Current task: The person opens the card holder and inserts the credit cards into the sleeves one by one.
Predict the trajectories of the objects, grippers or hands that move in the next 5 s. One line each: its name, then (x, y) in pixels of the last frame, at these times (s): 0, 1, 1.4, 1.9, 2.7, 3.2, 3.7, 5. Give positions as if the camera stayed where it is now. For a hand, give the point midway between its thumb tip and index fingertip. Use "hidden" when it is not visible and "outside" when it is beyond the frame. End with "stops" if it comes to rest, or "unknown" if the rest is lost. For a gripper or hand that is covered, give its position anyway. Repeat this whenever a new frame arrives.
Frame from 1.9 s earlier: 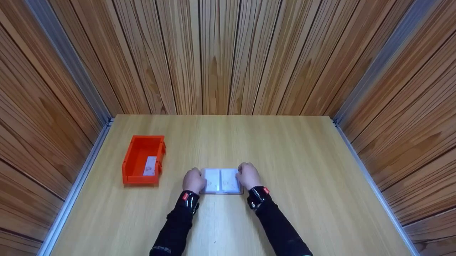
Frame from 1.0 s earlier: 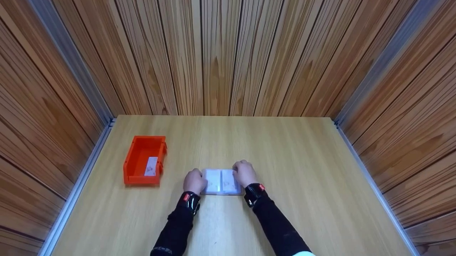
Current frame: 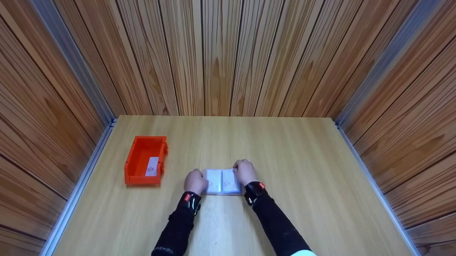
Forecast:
right hand: (238, 170) (233, 165) (228, 169) (225, 176) (225, 177) (225, 177) (234, 172) (243, 174)

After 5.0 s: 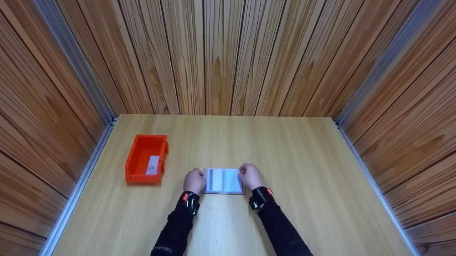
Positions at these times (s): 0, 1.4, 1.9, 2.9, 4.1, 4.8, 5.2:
left hand: (206, 178) (205, 176) (191, 164) (161, 152) (154, 163) stops

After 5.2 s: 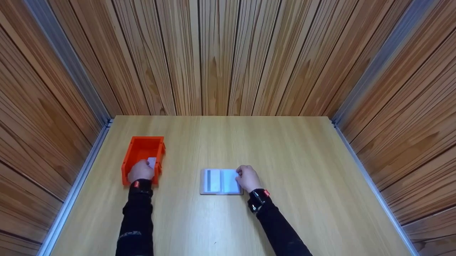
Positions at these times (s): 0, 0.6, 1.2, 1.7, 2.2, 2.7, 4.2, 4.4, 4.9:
white credit card: (151, 165) (151, 165) (151, 164) (151, 163) (152, 162) (151, 161) (149, 147) (149, 145) (155, 144)
left hand: (152, 167) (153, 166) (154, 167) (153, 167) (153, 166) (152, 166) (145, 149) (146, 147) (151, 144)

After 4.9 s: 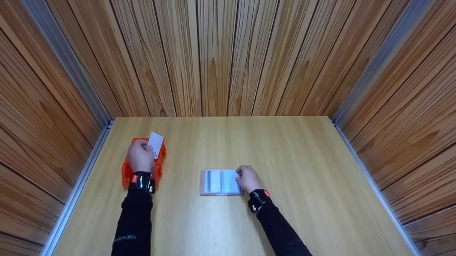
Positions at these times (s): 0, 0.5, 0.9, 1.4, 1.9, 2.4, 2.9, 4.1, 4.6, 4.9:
white credit card: (155, 145) (167, 147) (180, 151) (193, 156) (204, 159) (214, 162) (221, 164) (225, 168) (227, 172) (228, 173)
left hand: (151, 146) (163, 149) (175, 153) (188, 159) (200, 162) (211, 165) (217, 167) (207, 170) (205, 177) (205, 180)
right hand: (240, 176) (241, 176) (240, 176) (240, 174) (236, 163) (230, 160) (230, 161) (234, 164) (236, 168) (236, 169)

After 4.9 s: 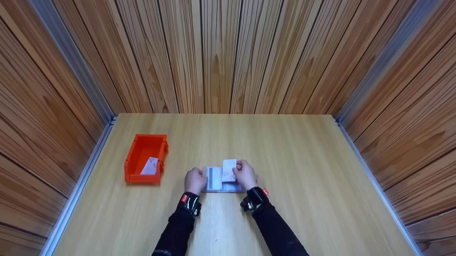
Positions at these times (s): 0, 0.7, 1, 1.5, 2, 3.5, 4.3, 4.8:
white credit card: (229, 171) (228, 171) (228, 171) (229, 171) (228, 173) (220, 177) (218, 178) (216, 178)
right hand: (238, 166) (237, 168) (237, 168) (238, 168) (237, 171) (230, 176) stops

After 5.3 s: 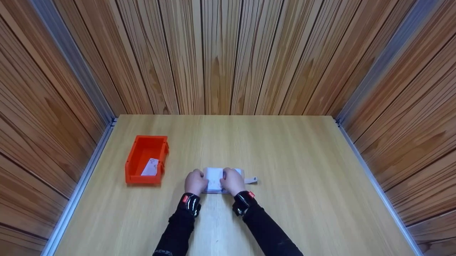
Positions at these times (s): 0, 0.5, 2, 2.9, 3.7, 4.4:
left hand: (208, 179) (208, 179) (208, 179) (208, 179) (208, 180) (202, 171)
right hand: (226, 179) (226, 176) (244, 170) (246, 175) stops

